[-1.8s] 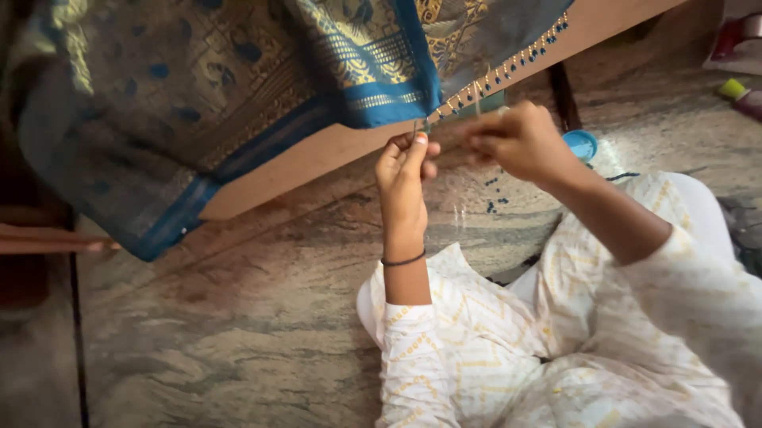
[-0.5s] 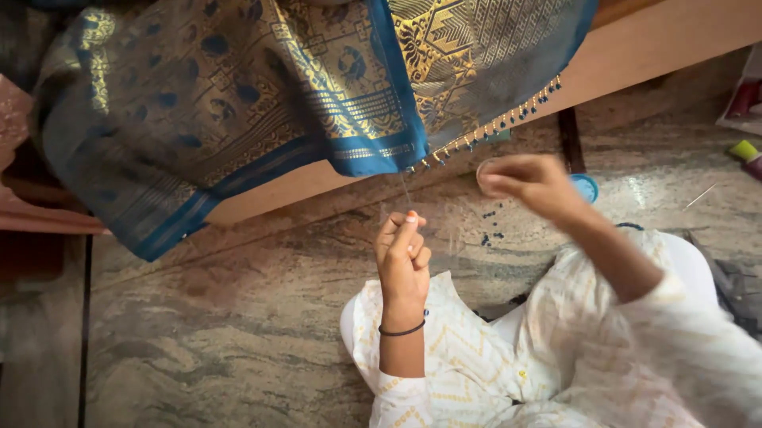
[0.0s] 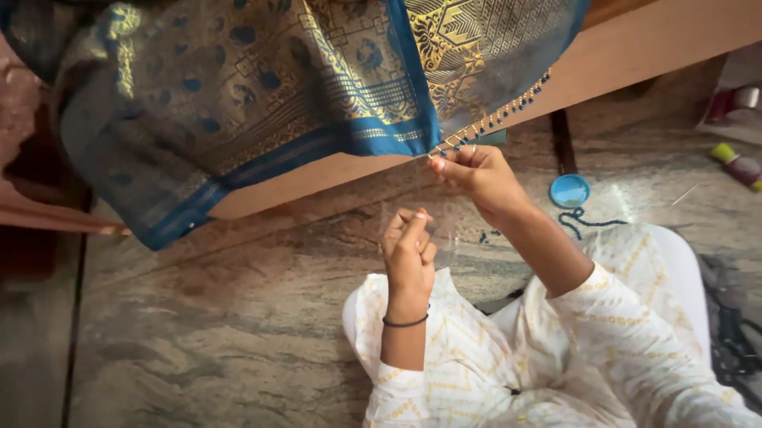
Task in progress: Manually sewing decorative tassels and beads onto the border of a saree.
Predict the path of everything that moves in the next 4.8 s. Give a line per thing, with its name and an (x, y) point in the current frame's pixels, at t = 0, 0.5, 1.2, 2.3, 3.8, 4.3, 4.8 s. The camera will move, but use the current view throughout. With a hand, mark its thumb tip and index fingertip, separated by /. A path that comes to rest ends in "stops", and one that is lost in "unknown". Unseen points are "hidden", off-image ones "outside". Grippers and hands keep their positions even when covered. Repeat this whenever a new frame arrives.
blue and gold saree: (298, 95) (288, 98) (300, 80) (309, 72) (309, 63) (323, 60) (308, 56)
left hand: (419, 211)/(418, 222) (432, 219)/(432, 227) (423, 160)/(409, 149) (438, 126)/(440, 118) (441, 125)/(447, 115) (438, 116)/(453, 108) (443, 108)/(469, 101)
right hand: (438, 165)/(436, 166) (431, 163)/(427, 165) (504, 105)/(499, 112) (520, 93)/(518, 94) (527, 92)/(524, 93) (700, 23)/(689, 14) (617, 58)/(605, 52)

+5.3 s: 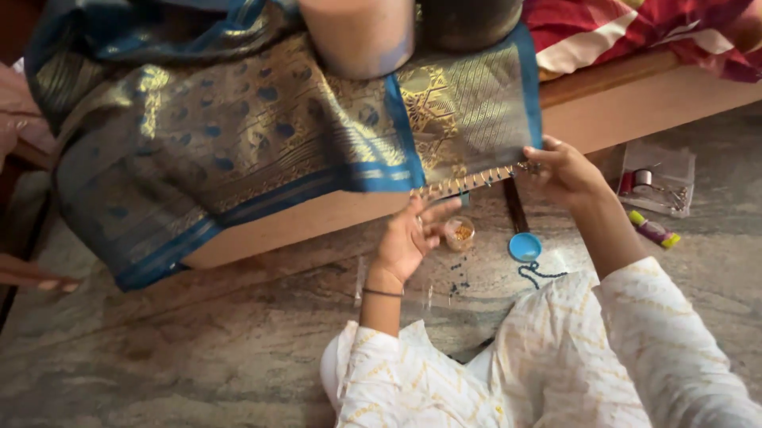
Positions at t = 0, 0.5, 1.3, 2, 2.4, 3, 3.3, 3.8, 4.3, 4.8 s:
blue and gold saree: (286, 137) (310, 172) stops
sewing needle with teal thread: hidden hidden (451, 360) (603, 262) (566, 272) (550, 264) stops
left hand: (416, 200)/(442, 197) (393, 267)/(411, 269) (372, 289)/(389, 288) (418, 290)/(435, 287) (510, 284)/(506, 259) (530, 264)/(524, 241) (525, 251)/(519, 241) (523, 245)/(518, 245) (496, 230)/(494, 229) (454, 236)/(452, 239)
right hand: (529, 146)/(520, 137) (509, 333)/(495, 338) (462, 349)/(452, 354) (632, 266)/(635, 269) (579, 273)/(582, 268) (565, 269)/(565, 266) stops

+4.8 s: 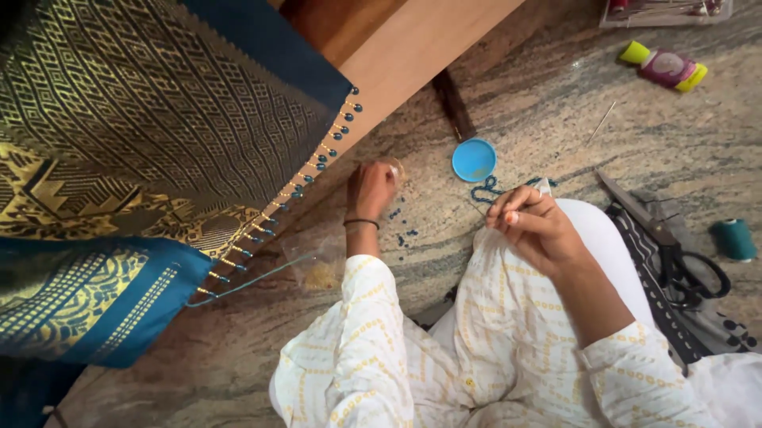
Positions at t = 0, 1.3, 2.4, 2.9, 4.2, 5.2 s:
sewing needle with teal thread: (493, 212) (501, 223) (341, 395) (308, 423) (307, 398) outside
pinch of small gold beads: hidden (386, 177) (334, 347) (309, 374) (318, 355) (311, 403)
left hand: (391, 171)/(391, 174) (380, 171)/(380, 169) (319, 354)/(318, 342) (294, 381)/(292, 367) (303, 368)/(309, 353) (298, 411)/(309, 391)
right hand: (512, 218)/(513, 210) (520, 228)/(524, 221) (356, 400)/(352, 395) outside/(319, 423) (327, 406)/(322, 396) outside

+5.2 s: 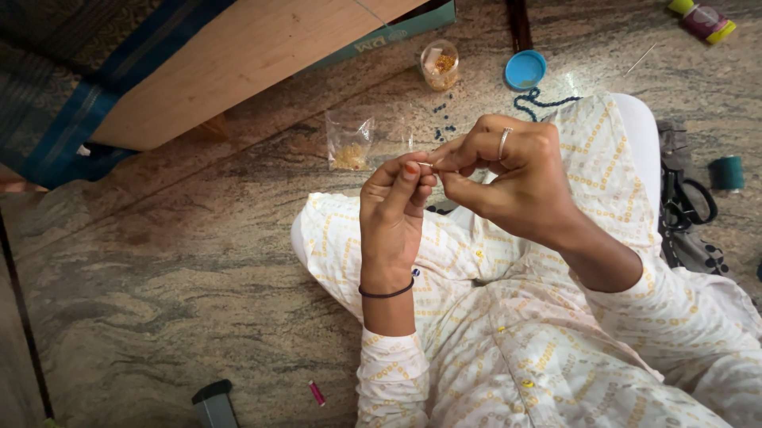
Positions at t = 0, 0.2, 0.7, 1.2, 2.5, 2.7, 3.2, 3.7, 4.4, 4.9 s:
left hand: (409, 168)/(419, 157) (410, 170)/(418, 159) (411, 171)/(419, 159) (407, 169)/(421, 161) (412, 172)/(425, 163) (408, 169)/(421, 158) (400, 162)/(407, 147) (405, 162)/(411, 149) (398, 163)/(413, 147) (402, 164)/(418, 151)

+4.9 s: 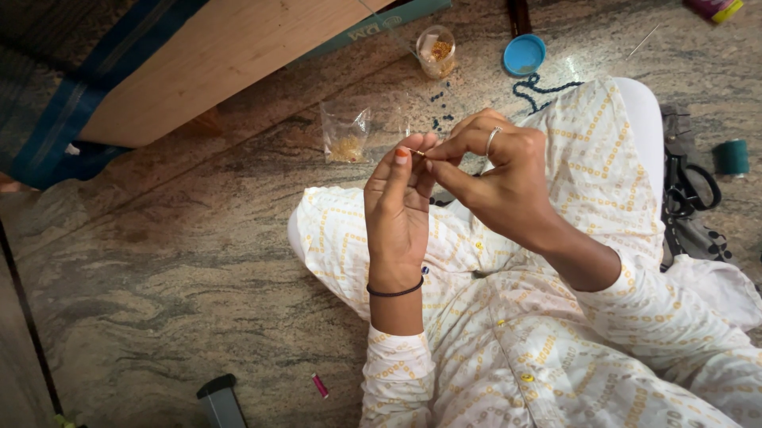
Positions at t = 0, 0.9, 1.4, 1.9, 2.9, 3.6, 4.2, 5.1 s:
sewing needle with teal thread: (419, 153) (456, 164) hidden hidden (504, 163) (505, 168) (504, 166) (418, 106)
pinch of small gold beads: (418, 153) hidden hidden hidden hidden hidden hidden (414, 106)
left hand: (399, 155)/(415, 141) (450, 170)/(451, 158) (428, 205)/(428, 196) (455, 260)/(458, 260) (484, 278)/(481, 286) (492, 284)/(487, 291) (490, 281)/(486, 288) (405, 108)/(413, 106)
right hand: (434, 161)/(436, 152) (464, 157)/(466, 150) unknown

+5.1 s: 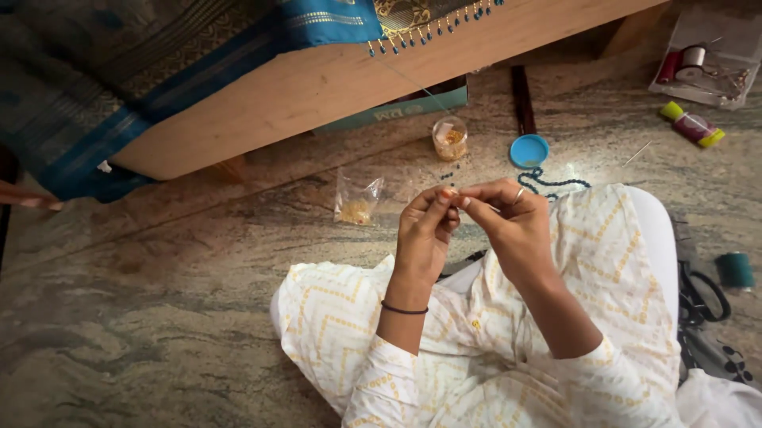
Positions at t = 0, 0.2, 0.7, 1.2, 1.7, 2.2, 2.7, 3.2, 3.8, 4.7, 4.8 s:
sewing needle with teal thread: (456, 195) (451, 191) (448, 193) (449, 197) (449, 197) (447, 199) (445, 206) (442, 204) (451, 208) (444, 215) (444, 216)
pinch of small gold beads: (451, 194) (447, 189) (444, 191) (445, 193) (445, 193) (443, 198) (441, 203) (443, 207) (448, 206) (445, 216) (444, 217)
left hand: (442, 194)/(449, 193) (436, 191)/(443, 188) (435, 192)/(441, 189) (437, 193)/(444, 188) (434, 194)/(441, 192) (433, 198)/(439, 199) (421, 200)/(436, 193) (425, 203)/(438, 195) (432, 204)/(447, 195) (377, 193)/(428, 159) (376, 194)/(429, 160)
right hand: (467, 201)/(464, 194) (462, 202)/(458, 195) (453, 206)/(453, 193) (454, 205)/(455, 194) (455, 205)/(455, 196) (462, 204)/(459, 195) (456, 215)/(455, 209) (452, 217)/(453, 207) (458, 213)/(460, 207) (455, 226)/(458, 219) (454, 227)/(457, 219)

